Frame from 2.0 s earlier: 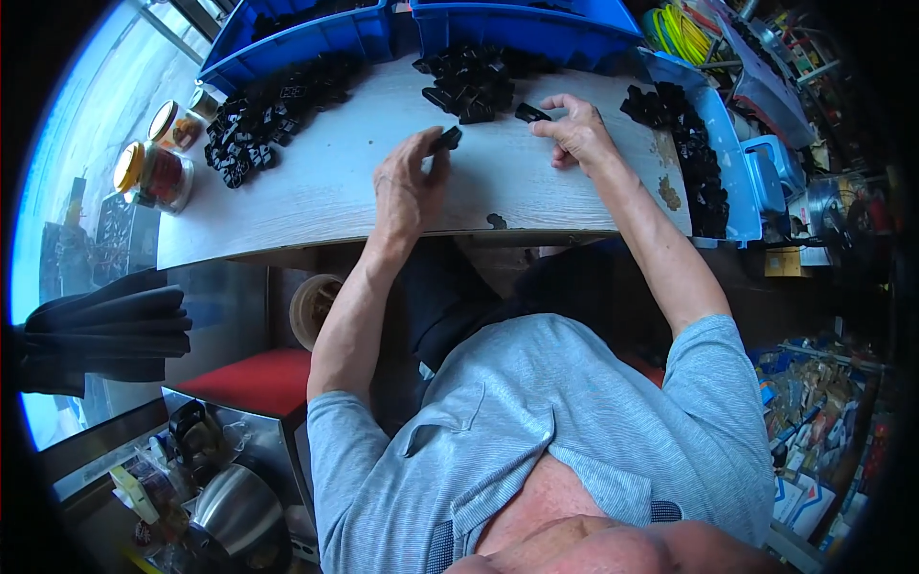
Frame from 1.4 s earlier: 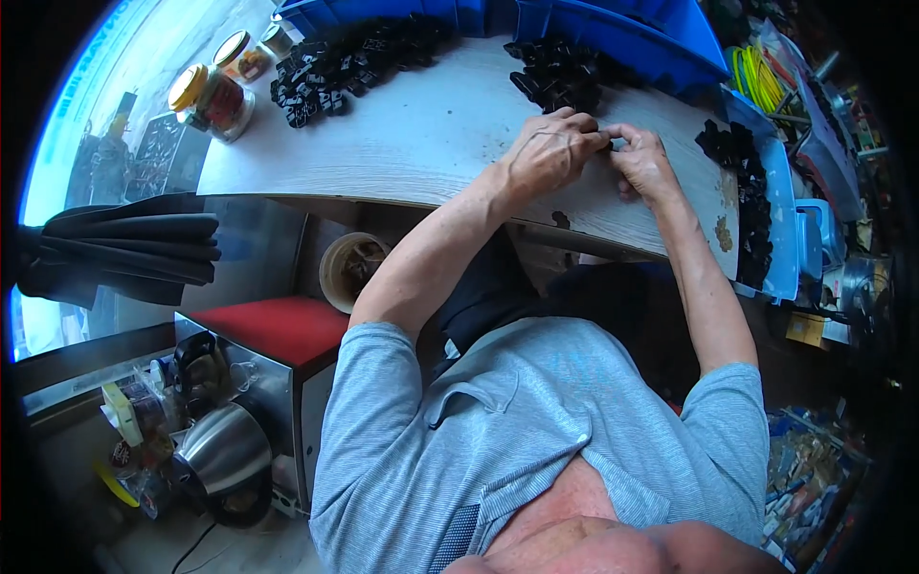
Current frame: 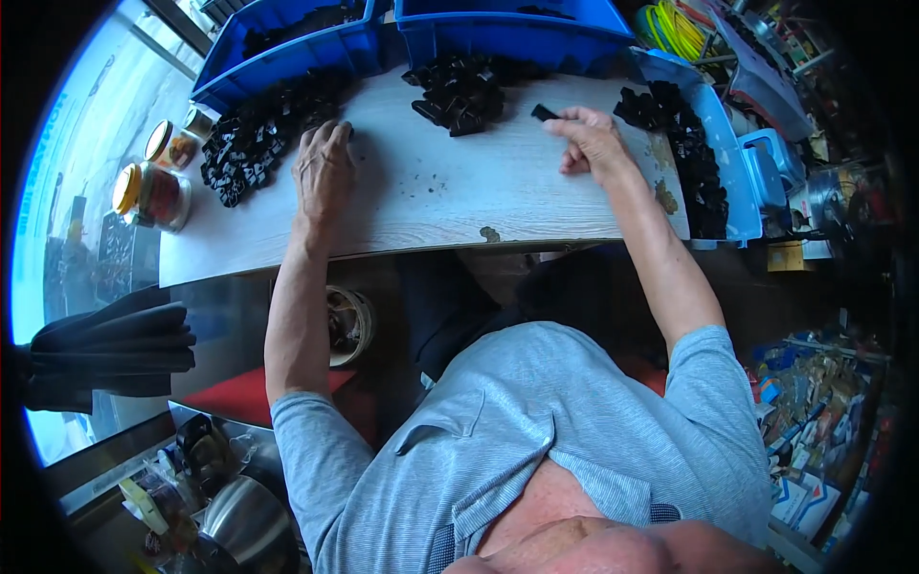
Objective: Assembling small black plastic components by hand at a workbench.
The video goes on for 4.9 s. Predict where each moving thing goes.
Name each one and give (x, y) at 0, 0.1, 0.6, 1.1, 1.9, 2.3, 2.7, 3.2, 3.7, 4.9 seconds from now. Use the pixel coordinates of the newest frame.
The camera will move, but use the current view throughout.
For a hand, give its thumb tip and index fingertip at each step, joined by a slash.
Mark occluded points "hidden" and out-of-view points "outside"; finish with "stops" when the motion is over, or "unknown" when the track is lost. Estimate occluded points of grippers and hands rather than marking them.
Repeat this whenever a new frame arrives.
black plastic housing: (544, 113) (592, 90) hidden hidden hidden hidden hidden hidden hidden hidden
small black plastic insert: (349, 132) (369, 134) (420, 143) (418, 141) (415, 142) (413, 142) (436, 145) (434, 147) (432, 148) (513, 166)
black plastic housing: hidden hidden hidden (555, 79) (538, 97) (541, 99) (536, 118) (518, 142) (519, 150) (523, 164)
left hand: (338, 151)/(348, 122) (352, 157)/(363, 129) (410, 162)/(416, 135) (410, 157)/(412, 135) (406, 156)/(407, 138) (404, 153)/(405, 137) (432, 159)/(431, 138) (493, 150)/(490, 121) (501, 134)/(505, 123) (501, 163)/(516, 154)
right hand: (545, 125)/(553, 119) (590, 99)/(598, 98) (547, 82)/(557, 72) (544, 84)/(550, 85) (543, 107)/(556, 108) (557, 108)/(563, 116) (542, 134)/(555, 143) (526, 158)/(538, 162) (526, 162)/(539, 166) (523, 176)/(533, 170)

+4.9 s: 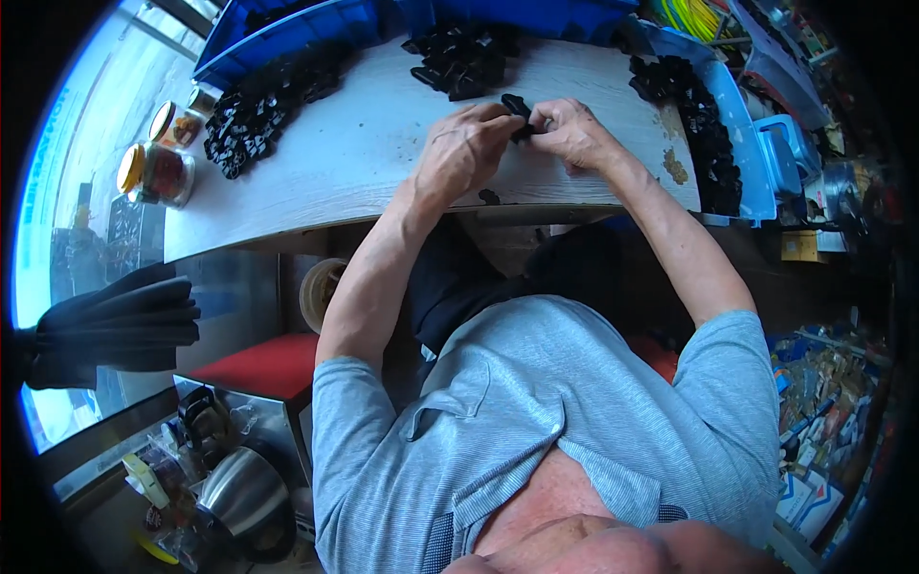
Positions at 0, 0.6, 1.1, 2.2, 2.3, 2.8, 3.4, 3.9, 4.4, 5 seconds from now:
black plastic housing: (514, 105) (514, 105) (514, 105) (514, 105) (514, 105) (511, 99) (505, 113) (507, 117) (495, 122) (496, 115)
small black plastic insert: hidden hidden hidden (353, 102) (376, 105) (489, 93) (499, 116) hidden hidden hidden
left hand: (502, 129)/(518, 120) (506, 132)/(528, 122) (500, 148)/(520, 128) (349, 115)/(348, 100) (375, 117)/(370, 102) (491, 102)/(485, 86) (481, 129)/(500, 109) (485, 128)/(500, 114) (438, 120)/(447, 92) (348, 88)/(332, 79)
right hand: (526, 143)/(536, 137) (539, 143)/(539, 135) (524, 137)/(527, 123) (567, 90)/(575, 94) (536, 97)/(545, 100) (513, 108)/(519, 109) (509, 131)/(495, 105) (508, 133)/(498, 114) (502, 132)/(506, 119) (499, 127)/(509, 115)

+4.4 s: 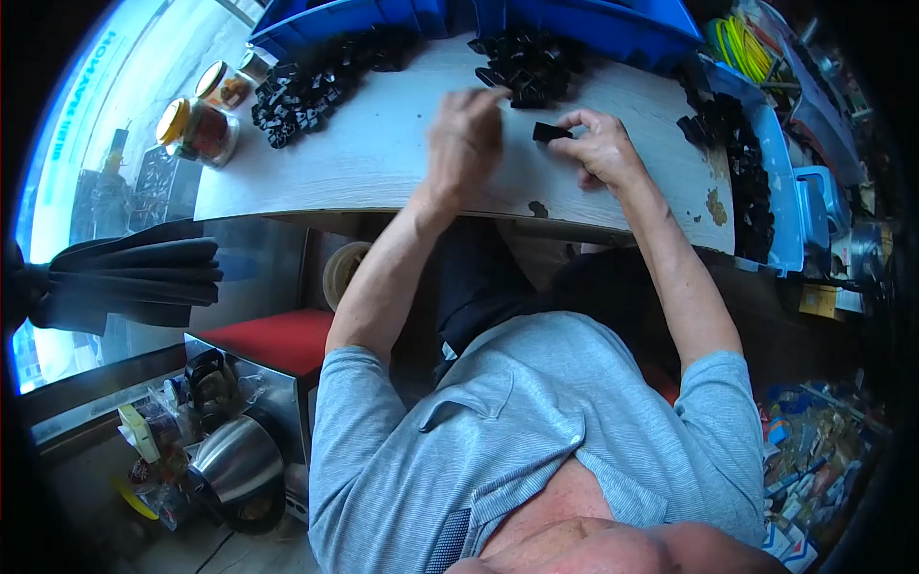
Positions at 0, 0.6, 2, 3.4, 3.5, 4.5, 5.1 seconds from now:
small black plastic insert: hidden hidden (396, 87) (517, 98) (519, 98) hidden hidden
black plastic housing: hidden hidden hidden (523, 115) (523, 113) (541, 121) (643, 100)
left hand: (494, 122)/(506, 96) (405, 75)/(389, 64) (385, 86)/(374, 87) (508, 109)/(506, 93) (510, 112)/(508, 95) (511, 141)/(532, 117) (434, 85)/(437, 72)
right hand: (554, 144)/(559, 132) (552, 139)/(564, 129) (673, 104)/(680, 104) (536, 122)/(542, 122) (537, 122)/(543, 117) (533, 134)/(533, 119) (646, 107)/(651, 106)

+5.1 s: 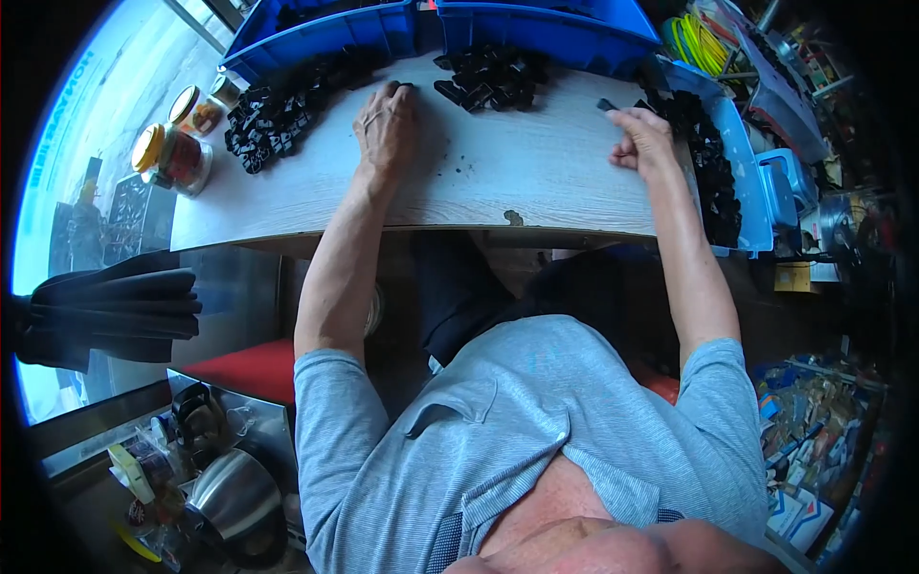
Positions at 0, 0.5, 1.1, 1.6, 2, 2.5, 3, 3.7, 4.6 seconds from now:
black plastic housing: (607, 106) (615, 114) (625, 123) stops
small black plastic insert: (401, 86) (394, 92) (389, 91) (398, 96) (468, 130) (535, 130) hidden hidden hidden
black plastic housing: hidden hidden (534, 107) (540, 110) (540, 125) (545, 130) (552, 134) (551, 134) (534, 143)
left hand: (405, 105)/(408, 92) (391, 104)/(388, 89) (387, 96)/(376, 91) (395, 104)/(390, 91) (458, 139)/(458, 120) (520, 131)/(530, 114) (529, 141)/(552, 124) (525, 150)/(546, 126) (515, 156)/(526, 134)
right hand: (610, 113)/(615, 111) (573, 99)/(581, 101) (527, 101)/(535, 100) (548, 117)/(549, 113) (547, 123)/(547, 117) (545, 142)/(539, 124) (551, 146)/(540, 129) (549, 148)/(534, 127) (532, 154)/(526, 134)

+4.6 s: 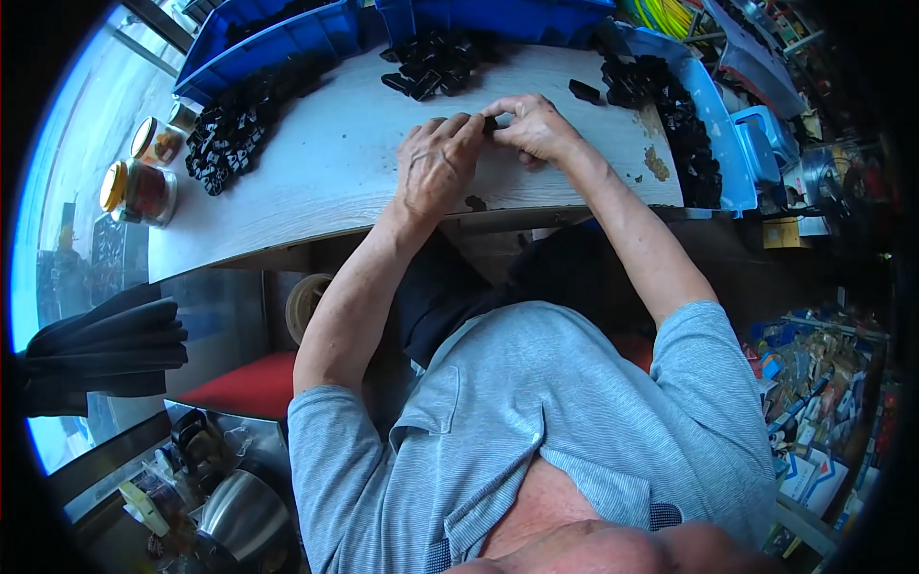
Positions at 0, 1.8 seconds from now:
black plastic housing: (490, 125) (644, 60)
left hand: (471, 140)/(480, 117) (450, 157)/(447, 137)
right hand: (489, 136)/(481, 117) (625, 58)/(650, 56)

